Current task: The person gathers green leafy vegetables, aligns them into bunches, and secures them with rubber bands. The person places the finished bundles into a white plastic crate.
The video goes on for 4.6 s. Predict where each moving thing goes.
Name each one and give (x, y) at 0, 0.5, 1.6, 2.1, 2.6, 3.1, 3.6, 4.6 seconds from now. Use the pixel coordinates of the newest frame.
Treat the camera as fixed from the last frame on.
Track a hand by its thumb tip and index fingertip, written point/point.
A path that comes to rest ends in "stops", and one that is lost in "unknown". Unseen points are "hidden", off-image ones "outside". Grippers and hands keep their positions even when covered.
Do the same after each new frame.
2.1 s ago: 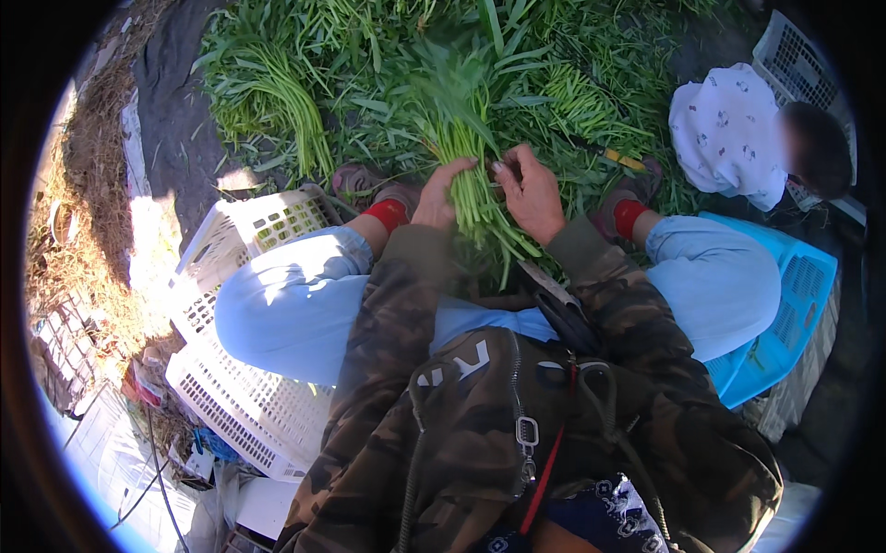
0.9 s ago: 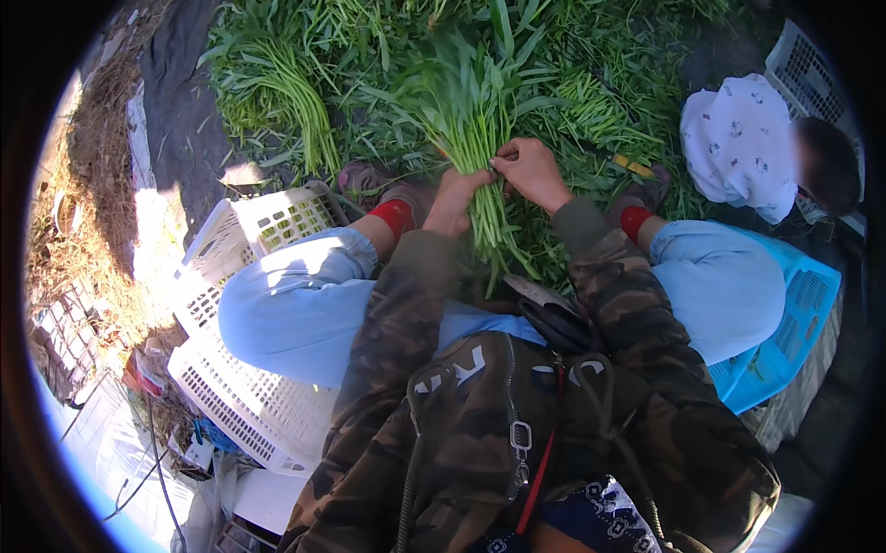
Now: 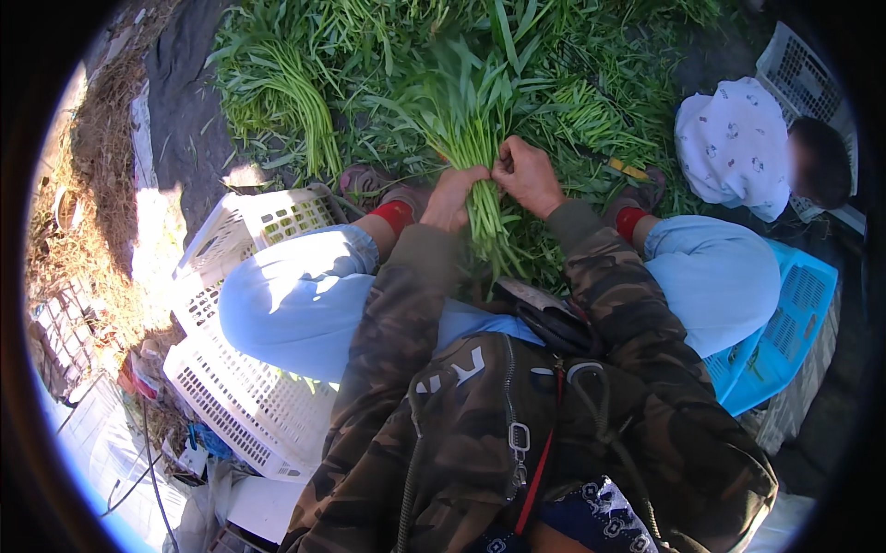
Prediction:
bunch of green leafy vegetables: (471, 144) (475, 146) (479, 147) (470, 140) (473, 144) (477, 133) (492, 146) (461, 154)
left hand: (485, 170)/(492, 169) (492, 175)/(496, 171) (501, 176)/(497, 162) (500, 183)/(492, 158) (494, 178)/(489, 164) (466, 178)/(449, 139) (484, 177)/(469, 167) (462, 182)/(465, 179)
right hand: (498, 165)/(507, 159) (622, 105)/(622, 109) (552, 104)/(552, 113) (486, 136)/(489, 129) (581, 115)/(552, 116) (465, 131)/(446, 136) (483, 149)/(472, 152) (459, 149)/(448, 161)

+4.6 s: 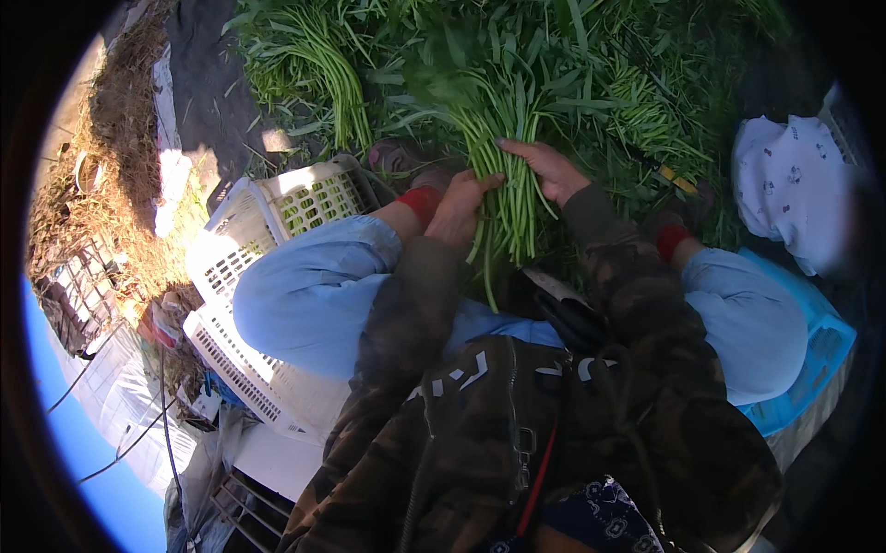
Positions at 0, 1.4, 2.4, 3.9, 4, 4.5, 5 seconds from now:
left hand: (499, 176)/(504, 172) (510, 165)/(524, 165) (523, 175)/(537, 175) (502, 181)/(517, 187) (500, 182)/(517, 187) (500, 172)/(524, 176) (511, 188)/(516, 181)
right hand: (499, 140)/(487, 150) (531, 167)/(537, 158) (515, 130)/(535, 125) (502, 164)/(512, 140) (504, 163)/(512, 140) (521, 126)/(522, 121) (495, 153)/(503, 167)

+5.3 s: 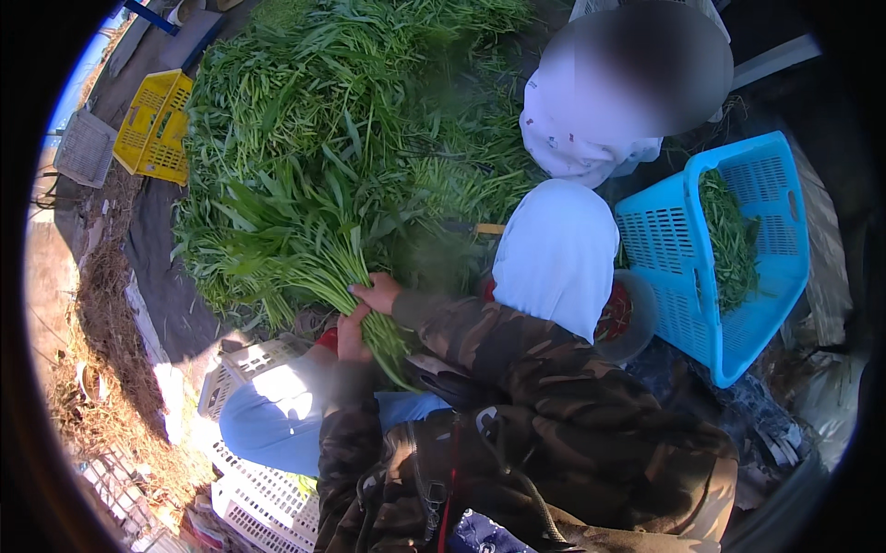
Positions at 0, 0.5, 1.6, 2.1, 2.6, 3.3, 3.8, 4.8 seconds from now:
bunch of green leafy vegetables: (338, 279) (360, 281) (362, 281) (355, 280) (358, 280) (356, 281) stops
left hand: (365, 303)/(363, 289) (380, 296)/(385, 291) (384, 287)/(391, 279) (378, 286)/(390, 279) (383, 287)/(387, 280) (388, 292)/(390, 281) (382, 287)/(387, 279) (375, 279)/(384, 275)
right hand: (347, 285)/(353, 282) (374, 270)/(379, 282) (379, 267)/(381, 258) (374, 262)/(375, 261) (379, 268)/(383, 253) (378, 282)/(378, 273) (362, 245)/(375, 254) (380, 313)/(371, 301)

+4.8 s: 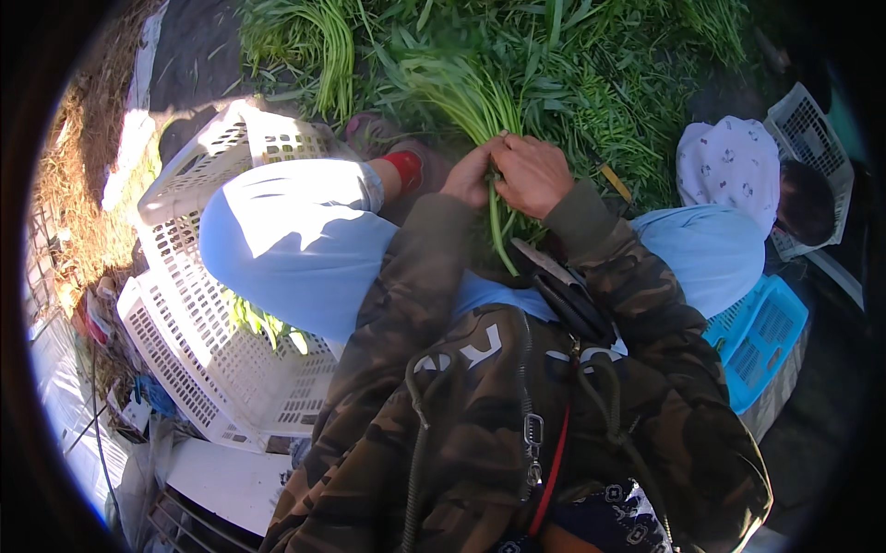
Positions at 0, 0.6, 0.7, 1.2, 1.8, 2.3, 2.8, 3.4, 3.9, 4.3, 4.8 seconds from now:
left hand: (502, 136)/(514, 139) (506, 145)/(511, 149) (506, 146)/(513, 151) (493, 141)/(503, 142) (484, 144)/(506, 145) (491, 148)/(505, 145) (495, 146)/(505, 143) (492, 149)/(504, 148) (489, 147)/(503, 144) (493, 146)/(501, 144) (499, 144)/(492, 136)
right hand: (501, 176)/(502, 157) (503, 164)/(497, 155) (547, 110)/(533, 110) (502, 115)/(498, 104) (495, 127)/(490, 118) (503, 125)/(504, 117) (508, 133)/(505, 122) (515, 142)/(521, 131) (511, 139)/(516, 131) (534, 95)/(526, 99) (481, 125)/(474, 108)

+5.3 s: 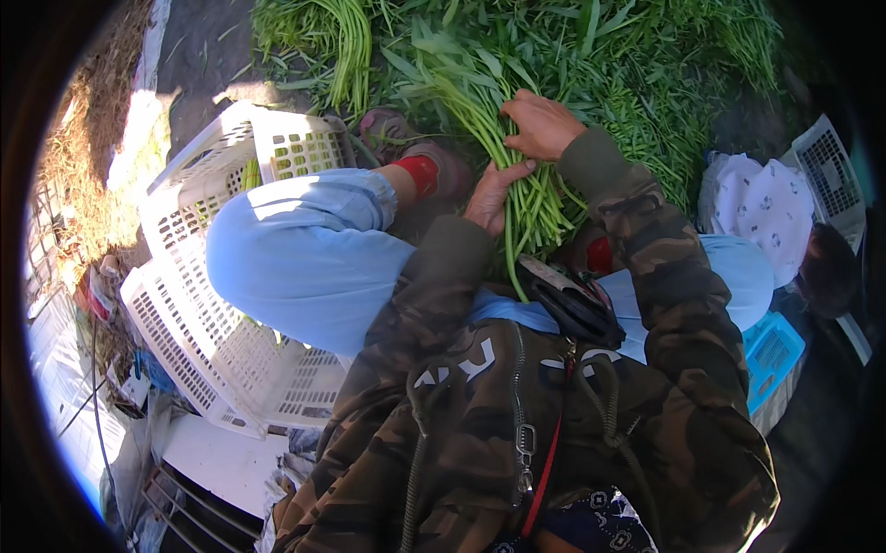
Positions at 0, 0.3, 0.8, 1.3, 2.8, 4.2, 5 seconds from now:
left hand: (531, 162)/(528, 150) (534, 164)/(531, 148) (534, 167)/(528, 152) (537, 168)/(529, 152) (535, 167)/(529, 150) (542, 171)/(529, 147) (544, 176)/(531, 153)
right hand: (512, 137)/(509, 113) (510, 137)/(513, 126) (605, 67)/(570, 62) (515, 125)/(522, 118) (507, 129)/(517, 126) (527, 143)/(527, 124) (525, 145)/(531, 135)

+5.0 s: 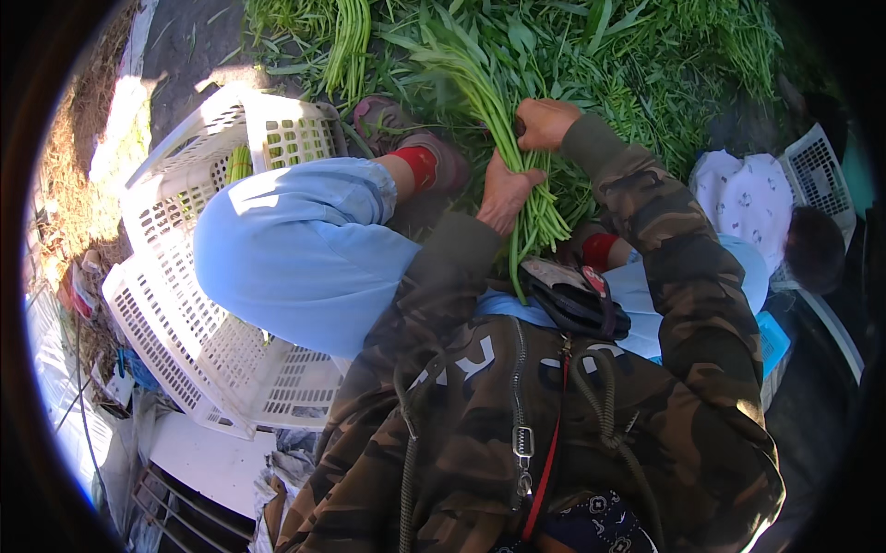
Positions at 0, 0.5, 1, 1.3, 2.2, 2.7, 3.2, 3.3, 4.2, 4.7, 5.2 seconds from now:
bunch of green leafy vegetables: (500, 124) (501, 123) (504, 126) (493, 123) (519, 124) (508, 115) (513, 45) (518, 49) (490, 79) (489, 121) (477, 123)
left hand: (542, 172)/(529, 148) (539, 168)/(531, 149) (537, 165)/(529, 146) (535, 170)/(525, 147) (538, 160)/(537, 139) (518, 165)/(516, 163) (496, 96)/(458, 83) (501, 96)/(456, 73) (467, 138)/(459, 153) (481, 160)/(476, 174) (459, 151)/(460, 158)
right hand: (523, 140)/(530, 130) (529, 116)/(537, 110) (546, 92)/(538, 102) (501, 120)/(506, 126) (538, 119)/(514, 125) (506, 122)/(489, 125) (499, 80)/(513, 46) (507, 73)/(517, 42) (564, 64)/(532, 63) (539, 79)/(508, 84) (481, 165)/(472, 199)

